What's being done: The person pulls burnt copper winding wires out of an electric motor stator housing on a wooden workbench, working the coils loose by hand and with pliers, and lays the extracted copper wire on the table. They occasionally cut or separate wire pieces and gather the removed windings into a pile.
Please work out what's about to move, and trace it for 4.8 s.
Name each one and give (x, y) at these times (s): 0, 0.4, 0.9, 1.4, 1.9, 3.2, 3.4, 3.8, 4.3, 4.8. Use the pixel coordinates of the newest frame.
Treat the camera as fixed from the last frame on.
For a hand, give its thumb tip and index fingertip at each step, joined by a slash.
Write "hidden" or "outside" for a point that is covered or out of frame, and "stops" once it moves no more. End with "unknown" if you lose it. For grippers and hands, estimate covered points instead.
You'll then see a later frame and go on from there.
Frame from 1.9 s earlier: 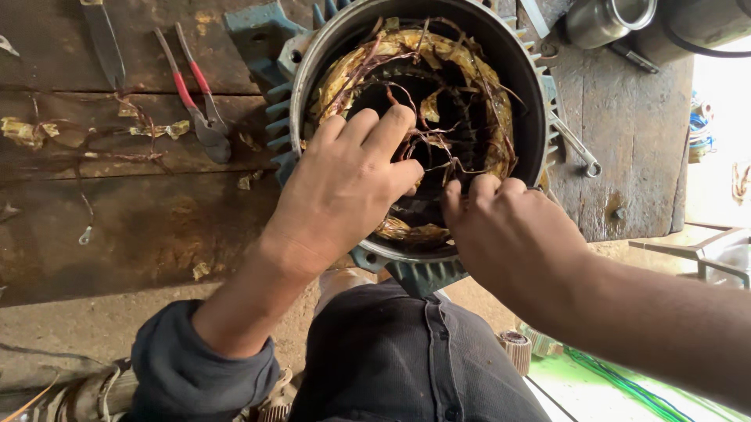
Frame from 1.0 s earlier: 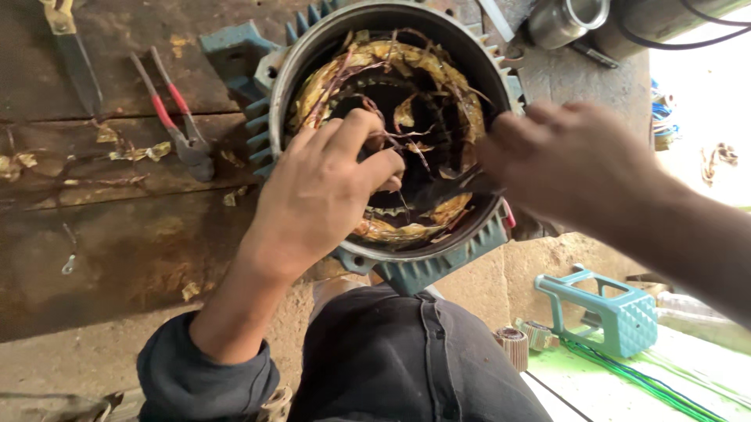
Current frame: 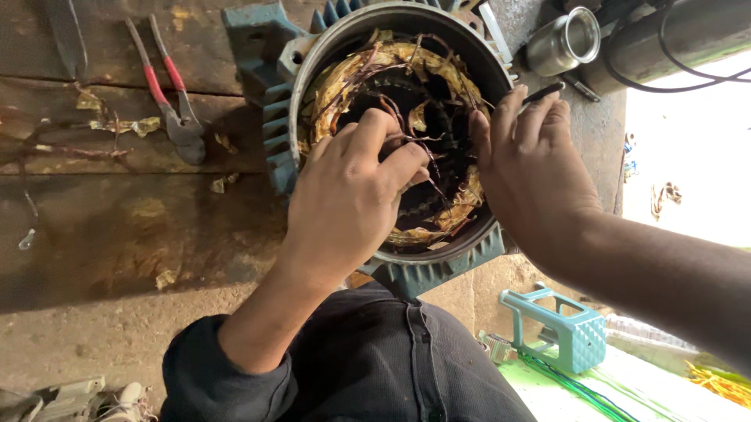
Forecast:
black cutting pliers: (493, 117) (492, 120) (470, 138) (468, 127) (470, 113) (573, 218) (502, 232) (437, 172) (387, 165) (374, 175)
copper wire piece with paper insulation: (417, 145) (416, 147) (416, 148) (416, 167) (416, 159) (305, 202) (399, 149) (431, 113) (440, 74) (423, 76)
left hand: (427, 174)/(422, 157) (427, 173)/(419, 160) (426, 174)/(419, 161) (424, 188)/(422, 181) (424, 185)/(417, 177) (220, 211)/(234, 220) (333, 164)/(327, 169) (406, 83)/(378, 107) (427, 32)/(397, 67) (407, 46)/(374, 83)
right hand: (508, 183)/(481, 105) (507, 173)/(493, 113) (518, 131)/(518, 120) (520, 125)/(543, 137) (517, 149)/(503, 86) (568, 243)/(565, 226) (519, 254)/(513, 214) (452, 217)/(436, 151) (404, 197)/(396, 148) (401, 180)/(411, 173)

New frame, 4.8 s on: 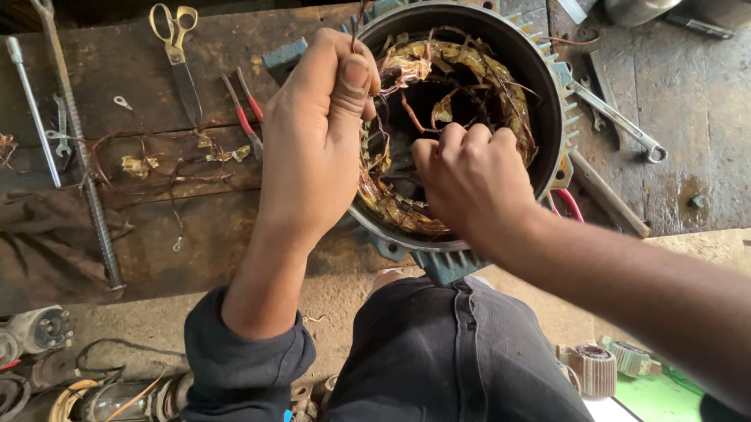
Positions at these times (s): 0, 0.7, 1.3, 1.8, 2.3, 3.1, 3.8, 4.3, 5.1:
black cutting pliers: (411, 168) (591, 171) (581, 213) (502, 217) (422, 201) (424, 209) (469, 173) (421, 96) hidden
copper wire piece with paper insulation: (401, 73) (130, 87) (145, 140) (147, 146) stops
short thin copper wire: hidden hidden hidden hidden hidden (416, 149) (353, 202) (397, 188) (374, 210)
left hand: (364, 54)/(361, 89) (41, 118)/(50, 102) (97, 124)/(106, 110) (305, 174)/(290, 154) (427, 161)/(413, 134) (420, 160)/(407, 154) (341, 152)/(357, 161) (383, 216)/(379, 207) (366, 234)/(363, 223)
right hand: (437, 169)/(447, 161) (583, 191)/(592, 189) (594, 237)/(592, 209) (556, 240)/(526, 184) (466, 231)/(459, 188) (456, 204)/(464, 182) (500, 188)/(514, 164) (460, 100)/(439, 44) (422, 74)/(440, 60)

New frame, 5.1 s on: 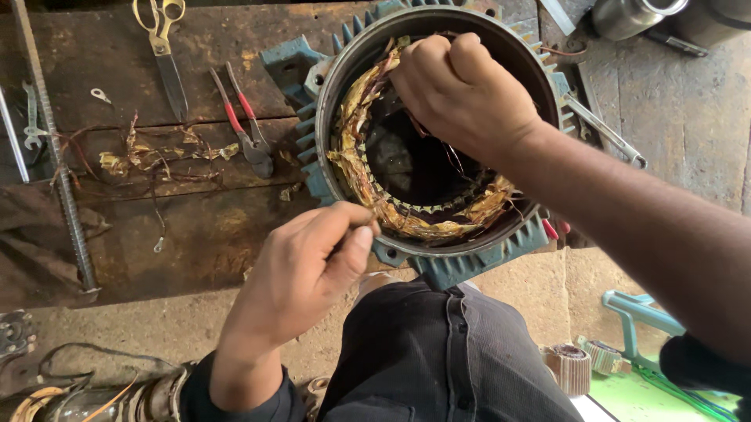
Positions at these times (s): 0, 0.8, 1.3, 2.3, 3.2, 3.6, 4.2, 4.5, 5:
black cutting pliers: hidden (526, 121) (595, 203) (515, 174) (585, 138) (535, 117) (519, 101) (513, 107) (533, 99)
short thin copper wire: (378, 209) (140, 198) hidden hidden hidden hidden hidden hidden hidden
branched copper wire with orange sleeve: (425, 132) (425, 132) (425, 132) (422, 119) (429, 116) (428, 123) (425, 129) (431, 129) (442, 152)
left hand: (371, 232)/(366, 222) (145, 208)/(140, 214) (109, 157)/(118, 165) (470, 170)/(466, 173) (441, 162)/(449, 157) (424, 140)/(427, 131) (435, 182)/(421, 143) (438, 172)/(418, 146) (440, 155)/(414, 148)
right hand: (424, 76)/(442, 64) (535, 142)/(556, 131) (590, 219)/(605, 210) (584, 195)/(564, 159) (627, 146)/(630, 126) (589, 118)/(520, 65) (578, 94)/(578, 67) (567, 85)/(579, 68) (595, 103)/(611, 84)

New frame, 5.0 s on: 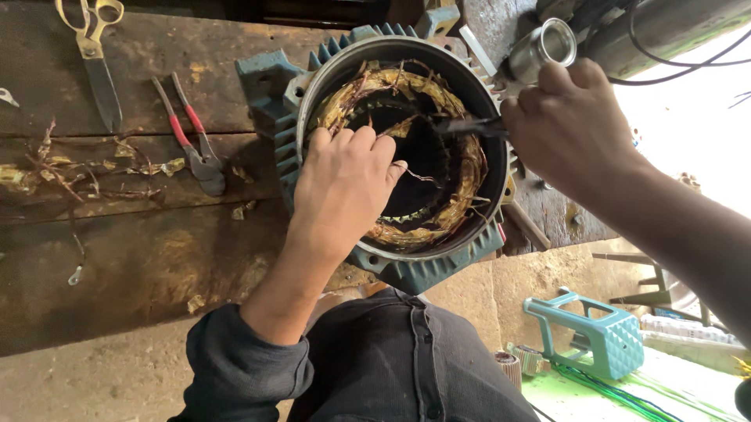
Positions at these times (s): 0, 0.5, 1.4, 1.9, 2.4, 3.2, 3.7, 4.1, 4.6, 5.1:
black cutting pliers: (475, 125) (458, 75) (442, 95) (522, 153) (415, 66) (376, 91) (515, 118) (522, 211) (519, 231) (511, 141)
branched copper wire with orange sleeve: (405, 168) (404, 171) (404, 168) (402, 149) (392, 167) (403, 166) (151, 224) (68, 203) (97, 187) (97, 187)
left hand: (405, 169)/(382, 162) (403, 167)/(384, 162) (402, 161)/(382, 161) (396, 157)/(382, 147) (396, 176)/(387, 170) (405, 167)/(391, 165) (75, 264)/(106, 261) (85, 193)/(75, 174) (12, 142)/outside (410, 157)/(391, 138)
right hand: (523, 130)/(533, 116) (477, 118)/(435, 65) (476, 69)/(470, 48) (515, 169)/(524, 167) (434, 98)/(394, 58) (400, 75)/(399, 58) (531, 123)/(538, 112) (513, 220)/(514, 216) (515, 252)/(513, 246) (508, 169)/(515, 182)

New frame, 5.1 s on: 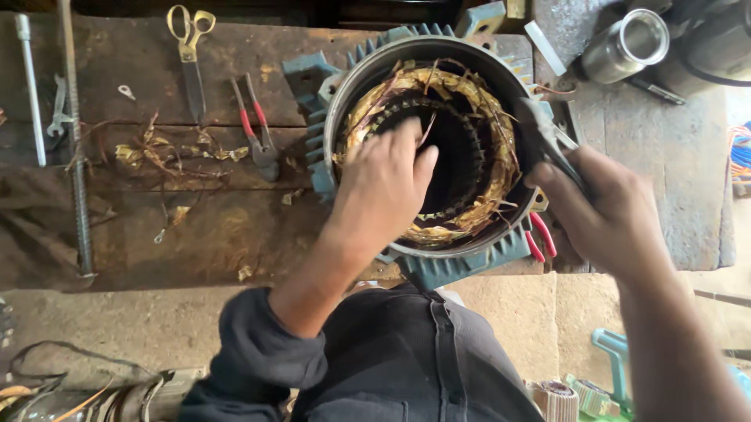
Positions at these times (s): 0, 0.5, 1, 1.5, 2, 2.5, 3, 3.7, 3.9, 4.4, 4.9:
black cutting pliers: (552, 143) (465, 89) (445, 97) (489, 94) (405, 138) (399, 139) (395, 142) (578, 183) (584, 199) (628, 278) (626, 290)
twisted copper wire strand: (427, 129) (425, 138) (422, 135) (380, 110) (383, 87) (387, 96) (376, 84) hidden hidden hidden hidden
left hand: (436, 154)/(418, 135) (427, 165)/(415, 170) (426, 160)/(413, 168) (385, 120)/(376, 118) (386, 114)/(371, 117) (390, 127)/(375, 128) (383, 115)/(368, 117) (143, 149)/(136, 152) (370, 170)/(369, 136) (414, 178)/(412, 178) (408, 207)/(391, 199)
right hand: (544, 172)/(556, 188) (487, 110)/(490, 83) (482, 84)/(483, 69) (505, 106)/(522, 89) (433, 142)/(413, 89) (426, 142)/(414, 103) (419, 133)/(425, 125) (565, 198)/(577, 190) (577, 215)/(582, 196) (609, 289)/(597, 277) (618, 301)/(603, 293)

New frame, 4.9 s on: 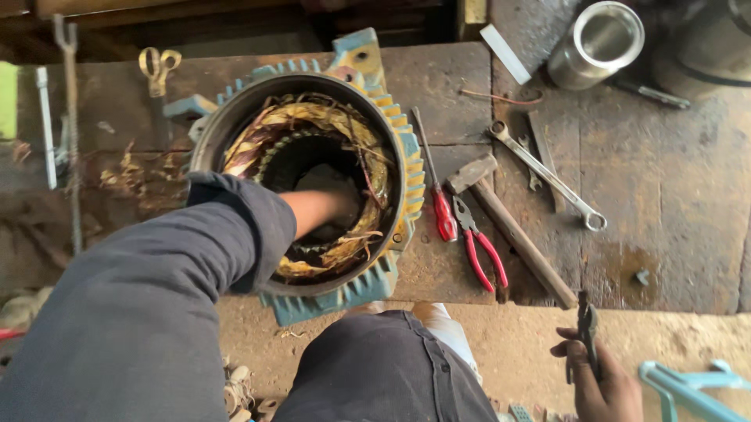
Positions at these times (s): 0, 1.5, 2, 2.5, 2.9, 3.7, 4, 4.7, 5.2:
black cutting pliers: (588, 331) (535, 278) (481, 259) (437, 199) (428, 212) (439, 195) (418, 208) (440, 194) (394, 105)
short sleeved copper wire bundle: hidden (328, 166) (374, 164) (381, 162) (386, 175) (385, 160) (382, 161) (353, 145) (316, 109)
left hand: (358, 226)/(345, 217) (297, 189)/(297, 164) (363, 195)/(376, 192) (377, 189)/(385, 189) (384, 187)/(387, 190) (378, 185)/(392, 182) (379, 189)/(384, 186) (341, 131)/(346, 132) (309, 96)/(313, 99)
right hand: (573, 342)/(565, 331) (522, 295)/(532, 285) (476, 273)/(494, 268) (488, 232)/(451, 187) (486, 231)/(448, 200) (484, 177)/(474, 167) (466, 207)/(439, 157) (477, 187)/(473, 164) (432, 99)/(405, 44)

